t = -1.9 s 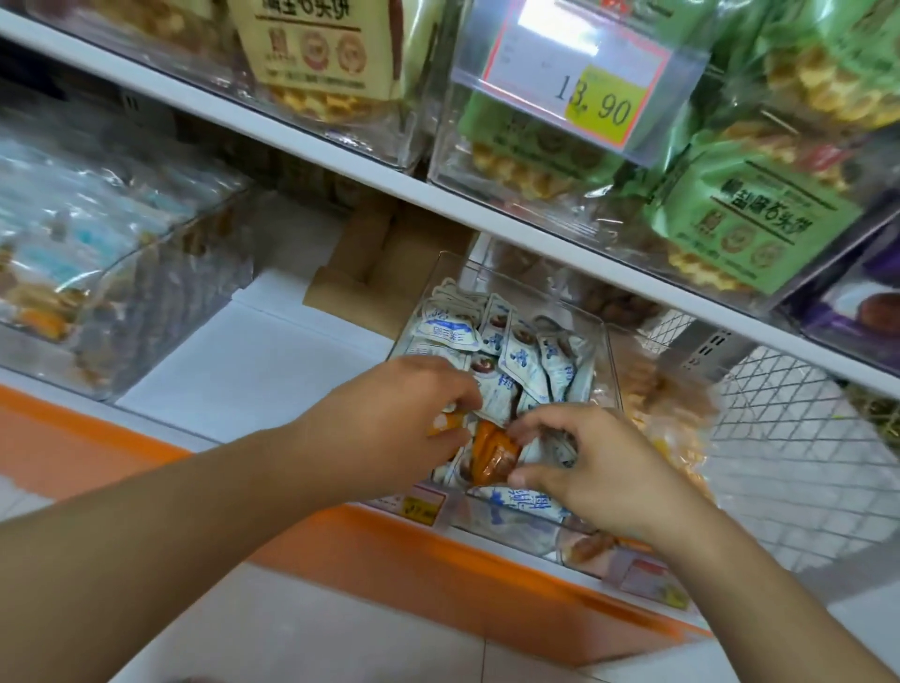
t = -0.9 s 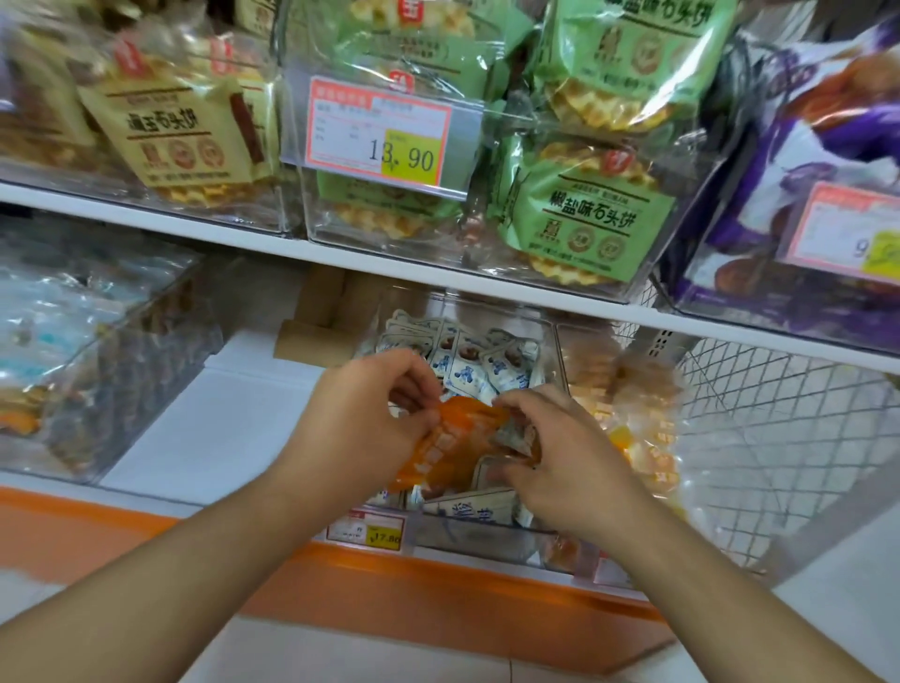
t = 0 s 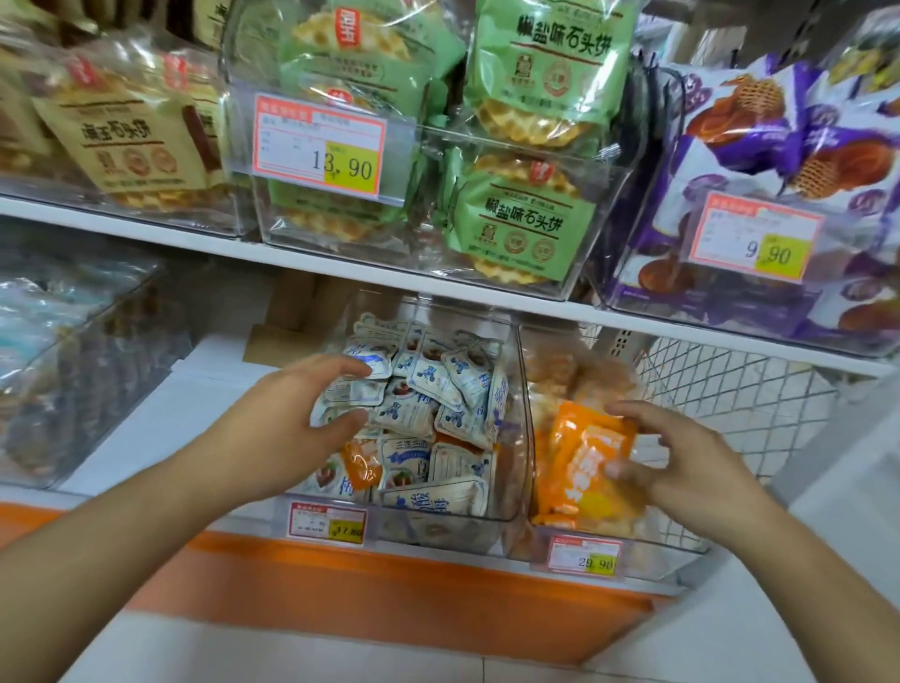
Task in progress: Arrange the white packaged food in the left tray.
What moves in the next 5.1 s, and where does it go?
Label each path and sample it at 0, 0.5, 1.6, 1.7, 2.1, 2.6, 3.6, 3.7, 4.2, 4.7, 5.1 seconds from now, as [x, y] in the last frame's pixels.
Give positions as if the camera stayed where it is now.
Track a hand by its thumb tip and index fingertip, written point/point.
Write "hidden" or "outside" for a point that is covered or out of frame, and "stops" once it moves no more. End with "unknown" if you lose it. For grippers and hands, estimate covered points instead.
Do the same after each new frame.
orange snack packet: [586, 465] [553, 477] stops
small clear orange snack packet: [360, 463] [360, 463] [366, 399] [381, 389] [561, 393] hidden hidden hidden hidden hidden hidden
white and blue snack packet: hidden hidden hidden hidden hidden [466, 478] [468, 480] [468, 482] [407, 462] hidden hidden
left hand: [370, 414]/[378, 371] [312, 419]/[322, 343] [340, 415]/[341, 342] [363, 410]/[369, 371] [458, 422]/[469, 389] [458, 453]/[472, 426] [479, 487]/[471, 432] [475, 494]/[482, 455] [390, 467]/[416, 453] [426, 445]/[442, 445] [453, 462]/[442, 452]
right hand: [602, 474]/[599, 417] [378, 449]/[357, 423] [391, 383]/[371, 372] [410, 376]/[393, 359] [584, 397]/[577, 387] [578, 436]/[564, 390] [516, 441]/[503, 408] stops

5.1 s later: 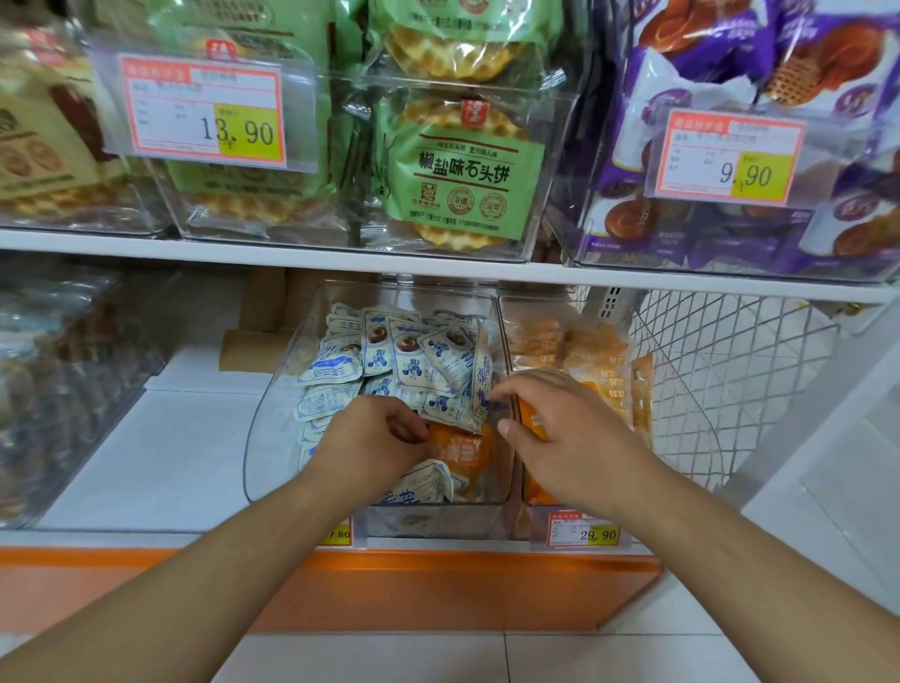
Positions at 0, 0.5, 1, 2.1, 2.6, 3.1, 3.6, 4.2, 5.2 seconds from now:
orange snack packet: [457, 453] [481, 422] [627, 399] [608, 386] [608, 386] [608, 386] hidden hidden hidden
orange snack packet: hidden hidden hidden [449, 413] [456, 427] [430, 429] [520, 389] [601, 408] [599, 392]
bunch of white and blue packets: [450, 363] [450, 363] [450, 363] [460, 350] [464, 352] [473, 380] hidden hidden hidden
left hand: [441, 448]/[427, 439] [442, 400]/[450, 387] [417, 438]/[431, 416] [440, 418]/[472, 385] [448, 427]/[463, 417] [407, 404]/[424, 402] [479, 375]/[483, 353] [414, 418]/[432, 406] [382, 437]/[395, 432]
right hand: [500, 417]/[488, 390] [470, 434]/[466, 401] [641, 400]/[644, 363] [465, 361]/[474, 333] [468, 366]/[474, 333] [481, 405]/[460, 346] [528, 389]/[527, 359] [609, 420]/[589, 346] [463, 444]/[411, 422]

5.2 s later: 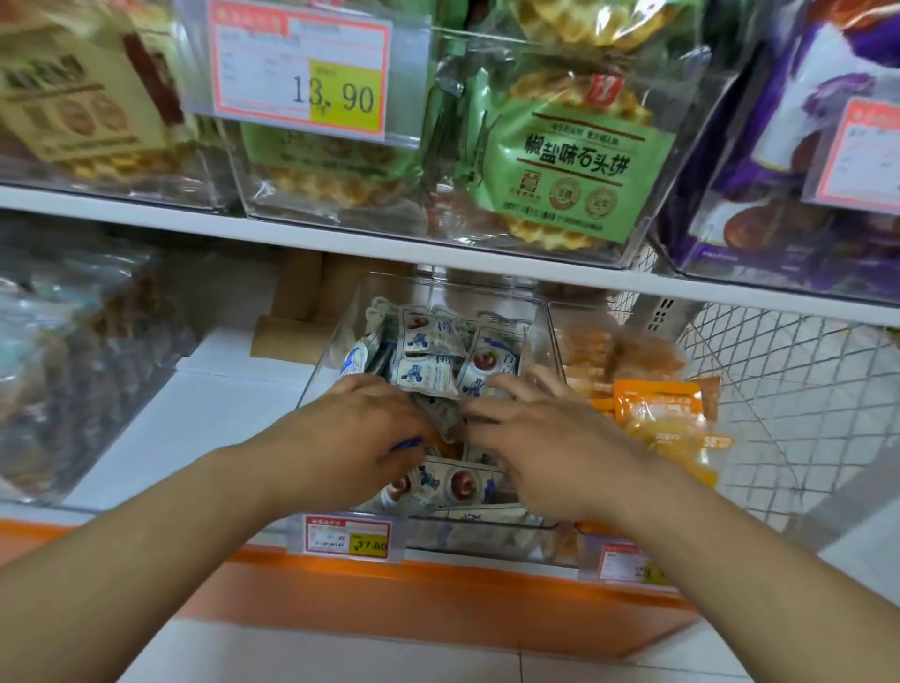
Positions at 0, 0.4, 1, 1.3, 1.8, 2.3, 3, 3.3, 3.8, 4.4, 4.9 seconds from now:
orange snack packet: hidden hidden [434, 433] [426, 427] [437, 423] [547, 400] [689, 444] hidden hidden hidden hidden
white and blue snack packet: hidden hidden hidden hidden hidden hidden [518, 389] [518, 389] [487, 366] [500, 364] hidden
left hand: [427, 445]/[438, 439] [464, 454]/[463, 449] [395, 450]/[434, 410] [368, 474]/[402, 440] [374, 462]/[403, 431] [502, 417]/[492, 406] [485, 449]/[498, 412] [543, 432]/[506, 346] [463, 406]/[436, 406] [523, 430]/[523, 425] [517, 427]/[512, 410]
right hand: [510, 459]/[454, 429] [556, 468]/[499, 455] [478, 447]/[434, 440] [454, 420]/[410, 392] [448, 412]/[444, 409] [556, 419]/[561, 378] [660, 465]/[653, 373] [567, 448]/[560, 374] [568, 449]/[564, 376] [571, 451]/[565, 382] [569, 450]/[563, 385]

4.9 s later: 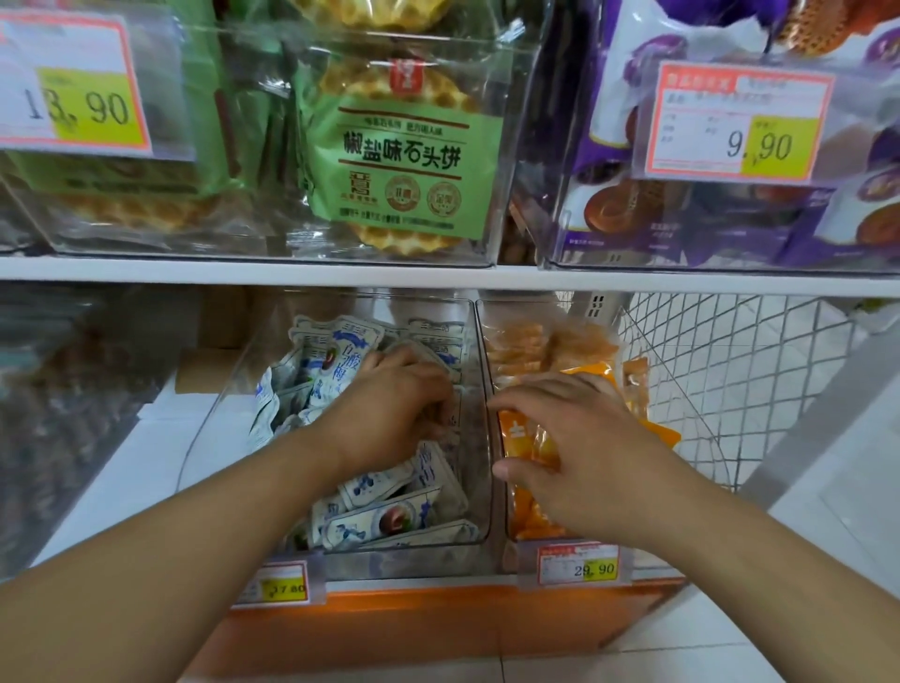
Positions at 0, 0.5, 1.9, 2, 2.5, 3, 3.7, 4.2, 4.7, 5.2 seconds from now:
orange snack packet: hidden [452, 386] [638, 432] stops
white and blue snack packet: hidden hidden [392, 438] [403, 445] [397, 407] [406, 446] [442, 441] [462, 397] [456, 423] [434, 400]
white and blue snack packet: hidden hidden hidden hidden hidden hidden hidden [365, 463] [359, 433] [357, 396]
left hand: [449, 436]/[442, 419] [421, 372]/[425, 374] [355, 450]/[357, 459] [359, 441]/[363, 451] [335, 364]/[358, 426] [388, 442]/[387, 411] [416, 477]/[400, 432] [344, 423]/[345, 442] [340, 425]/[345, 416] [375, 416]/[390, 401]
right hand: [486, 458]/[479, 388] [451, 463]/[456, 363] [418, 445]/[389, 395] [416, 465]/[396, 413] [430, 424]/[422, 414] [443, 431]/[434, 354] [440, 443]/[430, 410] [478, 400]/[478, 387] [468, 416]/[476, 409] [439, 404]/[469, 398]

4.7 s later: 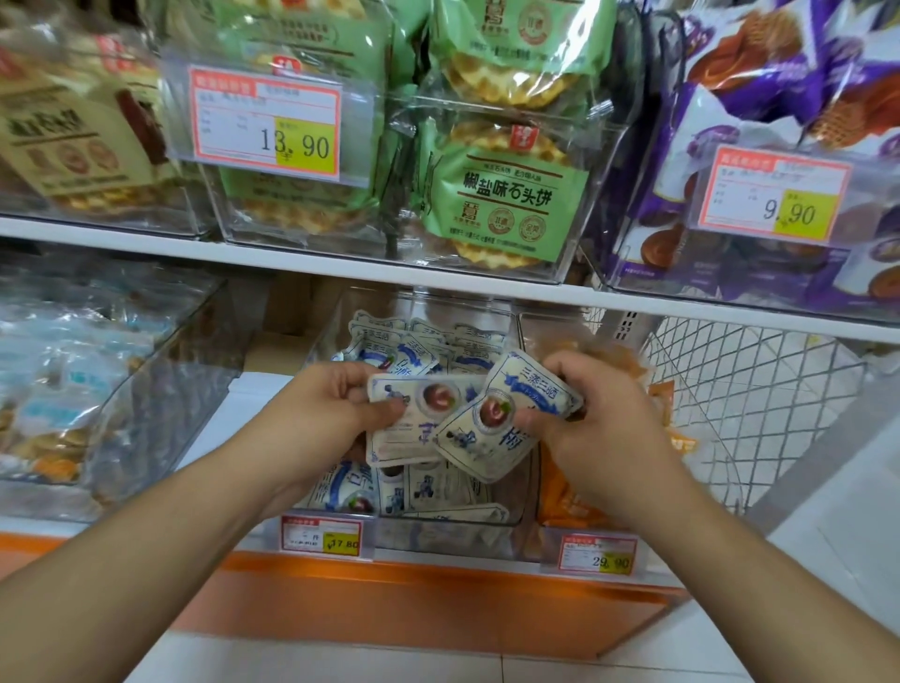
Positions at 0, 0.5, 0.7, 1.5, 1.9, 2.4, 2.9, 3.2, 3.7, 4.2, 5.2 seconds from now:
white and blue snack packet: [506, 414] [490, 392] [493, 397] [533, 399] [519, 417] [511, 440] [490, 476] [482, 488] [481, 495] [483, 490] [473, 502]
white and blue snack packet: [419, 415] [427, 382] [444, 380] [496, 370] [490, 383] [492, 398] [489, 445] [484, 458] [484, 466] [481, 455] [469, 477]
white and blue snack packet: hidden [446, 487] [446, 487] [453, 490] [424, 448] [446, 393] [473, 429] [473, 436] [473, 445] [467, 436] [470, 449]
white and blue snack packet: hidden hidden hidden hidden hidden hidden hidden hidden [466, 420] [448, 410] [470, 407]
left hand: [404, 406]/[407, 399] [443, 399]/[451, 390] [445, 410]/[464, 391] [436, 466]/[430, 477] [435, 423]/[429, 414] [455, 369]/[464, 383] [471, 502]/[472, 425] [445, 494]/[469, 429] [453, 436]/[460, 395] [433, 429]/[446, 393] [432, 429]/[459, 412]
right hand: [516, 410]/[526, 403] [494, 396]/[520, 394] [488, 404]/[525, 356] [526, 416]/[539, 365] [524, 431]/[528, 385] [510, 443]/[513, 387] [475, 493]/[494, 400] [470, 501]/[479, 426] [474, 523]/[490, 466] [486, 503]/[493, 445] [473, 523]/[479, 454]

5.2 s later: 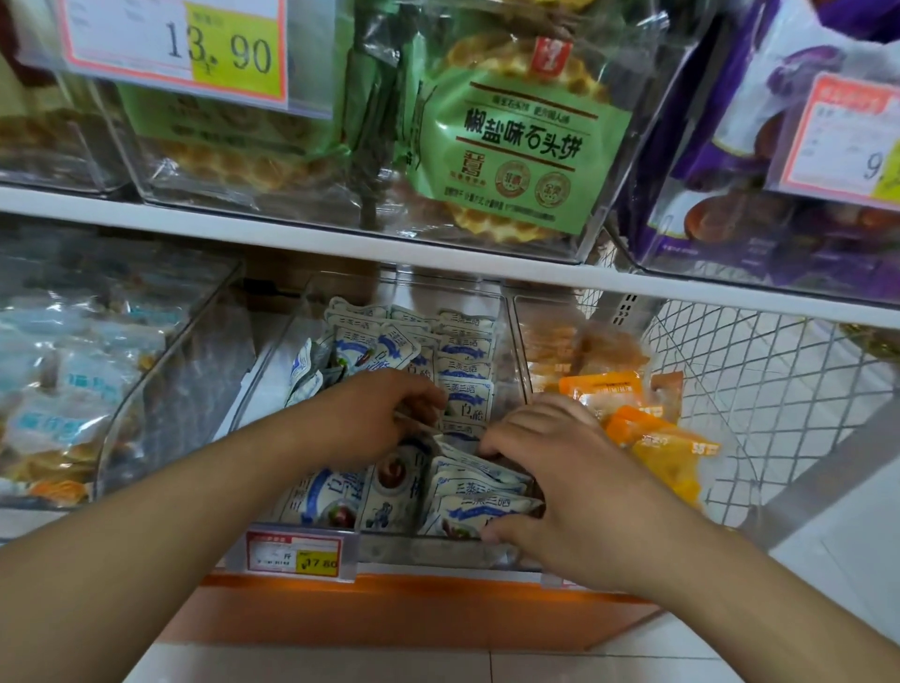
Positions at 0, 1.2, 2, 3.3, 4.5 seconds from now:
white and blue snack packet: hidden [483, 434] [500, 447] [487, 434] [495, 449]
left hand: [419, 428]/[449, 407] [431, 407]/[452, 383] [425, 422]/[455, 407] [441, 401]/[465, 403] [421, 415]/[444, 426]
right hand: [468, 545]/[474, 461] [467, 437]/[491, 356] [533, 459]/[486, 435] [481, 440]/[483, 352] [531, 440]/[510, 412]

